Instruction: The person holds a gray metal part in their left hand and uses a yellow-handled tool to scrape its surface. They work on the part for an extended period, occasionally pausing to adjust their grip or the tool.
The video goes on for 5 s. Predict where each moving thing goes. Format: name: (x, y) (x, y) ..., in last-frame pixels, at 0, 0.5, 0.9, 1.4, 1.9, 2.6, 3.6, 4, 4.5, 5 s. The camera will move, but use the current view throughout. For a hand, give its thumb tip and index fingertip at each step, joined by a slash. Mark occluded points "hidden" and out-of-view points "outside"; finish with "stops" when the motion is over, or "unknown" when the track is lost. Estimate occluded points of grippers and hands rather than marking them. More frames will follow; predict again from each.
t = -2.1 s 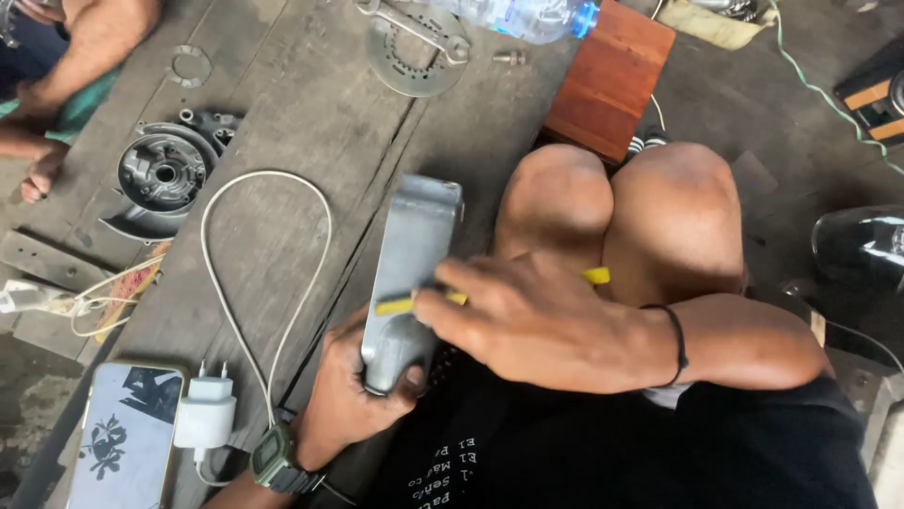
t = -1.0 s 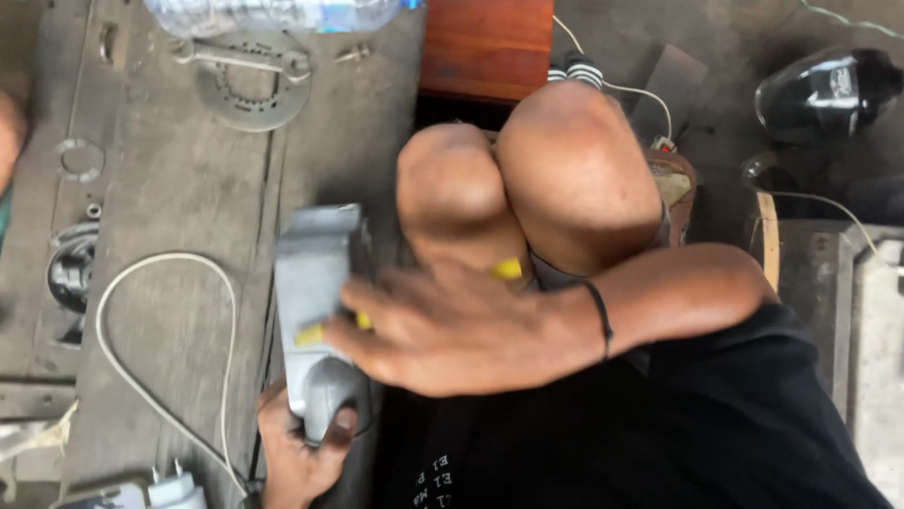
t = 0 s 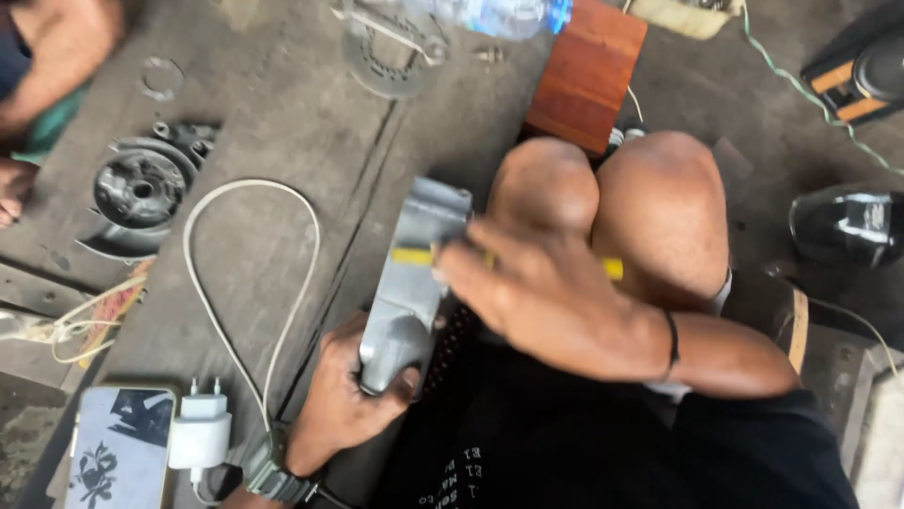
yellow-handled scraping tool: (487, 262) (469, 255) (493, 256) (470, 296) (476, 298) (491, 278) (490, 253) (480, 267) (480, 268) (462, 275)
left hand: (409, 384)/(413, 352) (410, 379)/(412, 357) (413, 382)/(415, 356) (434, 393)/(422, 323) (419, 392)/(420, 331) (416, 388)/(415, 344) (417, 387)/(417, 333) (414, 387)/(414, 343) (412, 387)/(410, 346) (414, 385)/(413, 335)
right hand: (460, 273)/(452, 257) (448, 261)/(438, 248) (475, 266)/(453, 250) (466, 313)/(425, 291) (460, 318)/(427, 287) (469, 292)/(438, 263) (478, 269)/(451, 232) (472, 290)/(432, 247) (446, 278)/(442, 256) (450, 284)/(448, 279)

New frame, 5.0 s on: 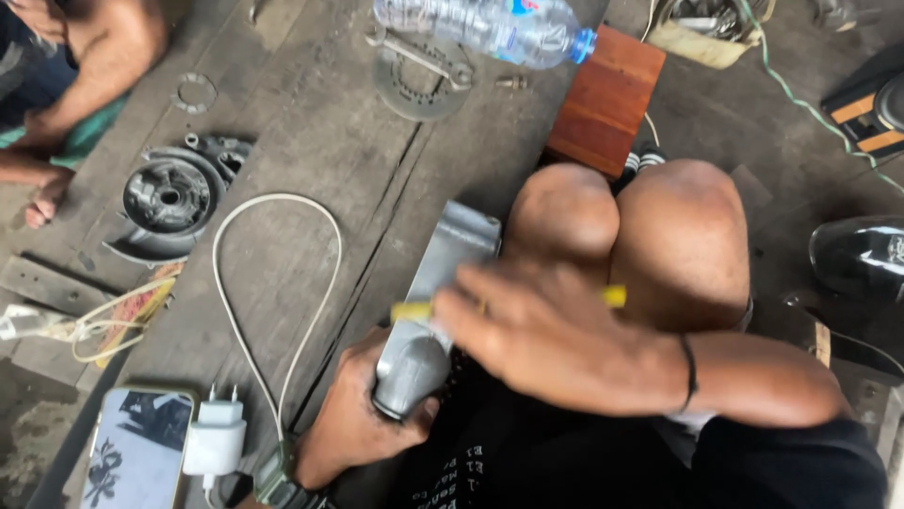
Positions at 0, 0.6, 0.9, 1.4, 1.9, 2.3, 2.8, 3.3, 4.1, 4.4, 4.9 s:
gray metal engine cover: (435, 297) (429, 296) (426, 293) (432, 305) (427, 313) (430, 303) (427, 305) (429, 309) (422, 307) (421, 304) (416, 299)
yellow-handled scraping tool: (483, 305) (480, 307) (484, 302) (467, 333) (499, 281) (471, 318) (474, 326) (494, 285) (481, 278) (479, 271) (468, 313)
left hand: (428, 411)/(428, 360) (425, 406)/(427, 355) (423, 406)/(423, 359) (425, 416)/(430, 353) (425, 413)/(424, 374) (422, 415)/(428, 364) (421, 413)/(422, 366) (423, 414)/(421, 378) (421, 407)/(420, 362) (420, 407)/(418, 368) (417, 402)/(415, 360)
right hand: (470, 313)/(469, 309) (461, 323)/(409, 295) (460, 321)/(411, 291) (462, 353)/(433, 326) (479, 295)/(464, 269) (468, 337)/(439, 303) (466, 346)/(441, 324) (476, 300)/(458, 275) (476, 294)/(426, 266) (447, 280)/(450, 271) (453, 332)/(429, 306)

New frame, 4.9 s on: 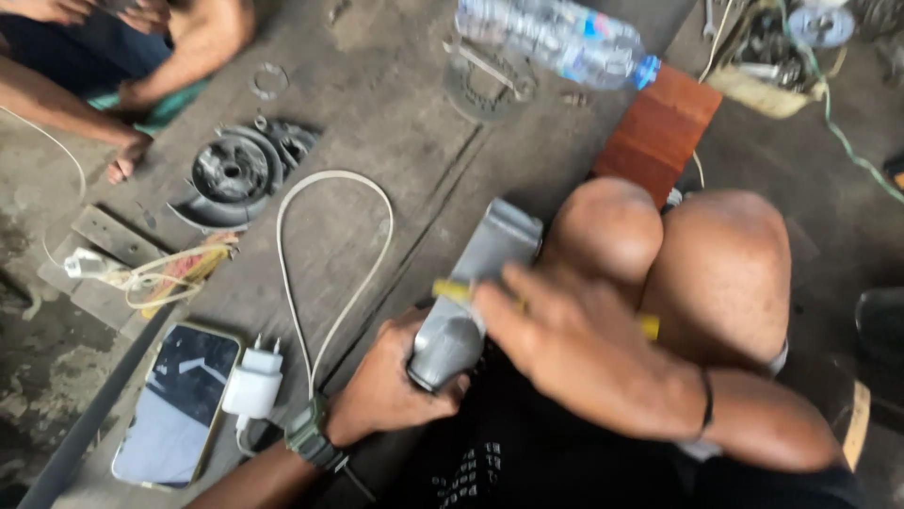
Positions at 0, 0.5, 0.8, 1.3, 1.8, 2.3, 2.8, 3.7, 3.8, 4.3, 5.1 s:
yellow-handled scraping tool: (523, 305) (525, 300) (522, 311) (542, 270) (541, 263) (533, 304) (523, 322) (535, 308) (558, 259) (543, 275) (501, 251)
left hand: (456, 387)/(459, 347) (455, 391)/(456, 351) (456, 394)/(458, 352) (455, 397)/(453, 356) (458, 399)/(456, 362) (461, 401)/(454, 369) (460, 397)/(453, 366) (456, 393)/(455, 353) (457, 393)/(466, 347) (457, 387)/(458, 348) (457, 396)/(458, 357)
right hand: (505, 322)/(486, 293) (510, 320)/(461, 270) (508, 330)/(464, 290) (526, 280)/(504, 258) (515, 270)/(515, 256) (508, 318)/(502, 318) (495, 336)/(492, 317) (505, 319)/(503, 299) (528, 258)/(531, 241) (515, 287)/(516, 287) (464, 293)/(506, 239)

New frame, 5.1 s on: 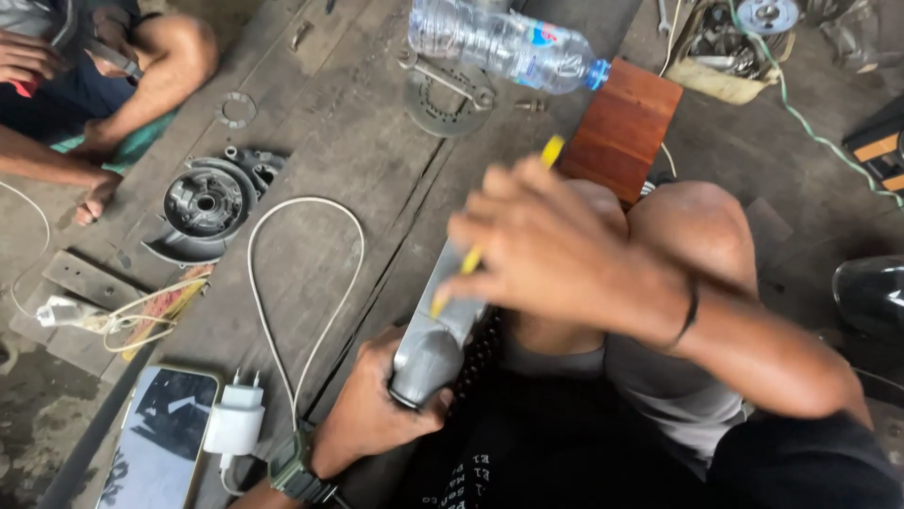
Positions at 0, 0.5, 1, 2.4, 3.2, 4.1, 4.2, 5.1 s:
yellow-handled scraping tool: (473, 257) (471, 256) (505, 196) (522, 212) (516, 205) (538, 194) (508, 233) (514, 223)
right hand: (440, 301)/(477, 245) (444, 305)/(479, 251) (465, 239)/(508, 193) (492, 272)/(522, 215) (500, 251)/(512, 190) (484, 274)/(507, 225) (476, 311)/(499, 280) (492, 275)/(516, 231)

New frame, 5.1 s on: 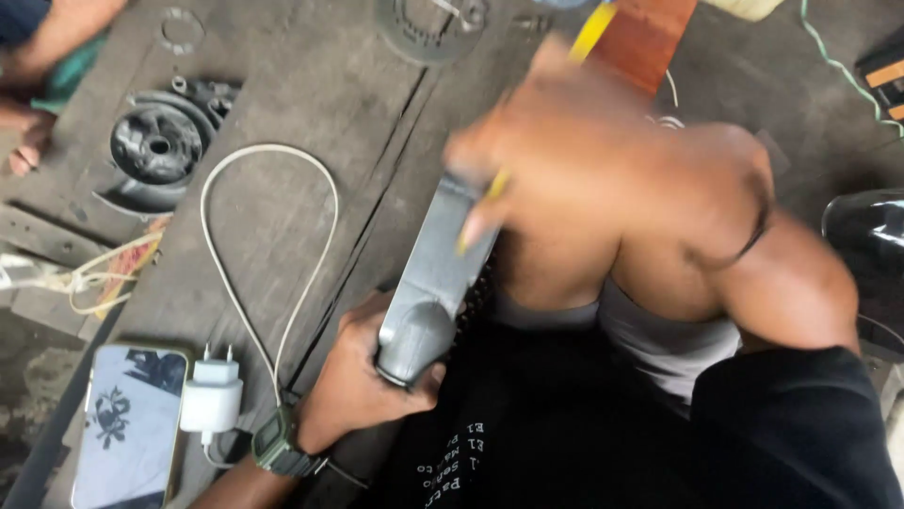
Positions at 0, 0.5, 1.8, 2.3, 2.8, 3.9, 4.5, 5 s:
yellow-handled scraping tool: (504, 178) (491, 241) (531, 163) (504, 214) (512, 274) (489, 284) (517, 258) (534, 274)
right hand: (480, 239)/(506, 187) (477, 291)/(491, 241) (498, 216)/(532, 181) (471, 259)/(493, 207) (470, 297)/(485, 280) (440, 300)/(460, 286) (490, 266)/(474, 246) (496, 270)/(529, 265)

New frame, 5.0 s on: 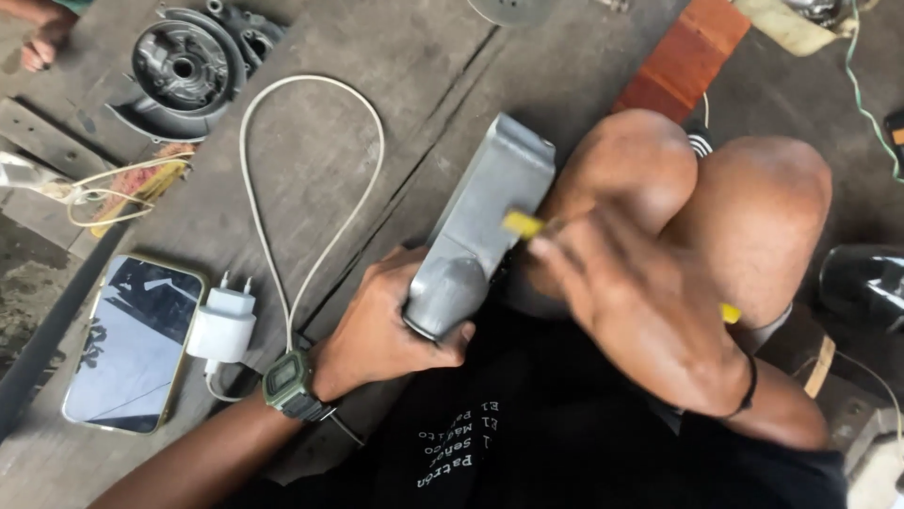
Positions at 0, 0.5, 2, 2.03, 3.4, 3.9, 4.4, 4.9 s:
gray metal engine cover: (479, 226) (483, 220) (434, 187) (433, 187) (440, 185) (440, 187) (437, 185) (441, 192)
yellow-handled scraping tool: (588, 250) (543, 276) (518, 234) (514, 229) (545, 244) (534, 256) (509, 238) (558, 121)
left hand: (460, 339)/(455, 293) (462, 339)/(457, 288) (478, 328)/(450, 243) (477, 327)/(451, 244) (477, 318)/(450, 249) (476, 313)/(448, 248) (474, 310)/(450, 251) (458, 310)/(437, 260)
right hand: (549, 241)/(583, 240) (493, 253)/(520, 262) (527, 251)/(462, 190) (529, 253)/(464, 190) (575, 268)/(524, 234) (557, 288)/(508, 230) (507, 250)/(480, 206) (562, 126)/(537, 104)

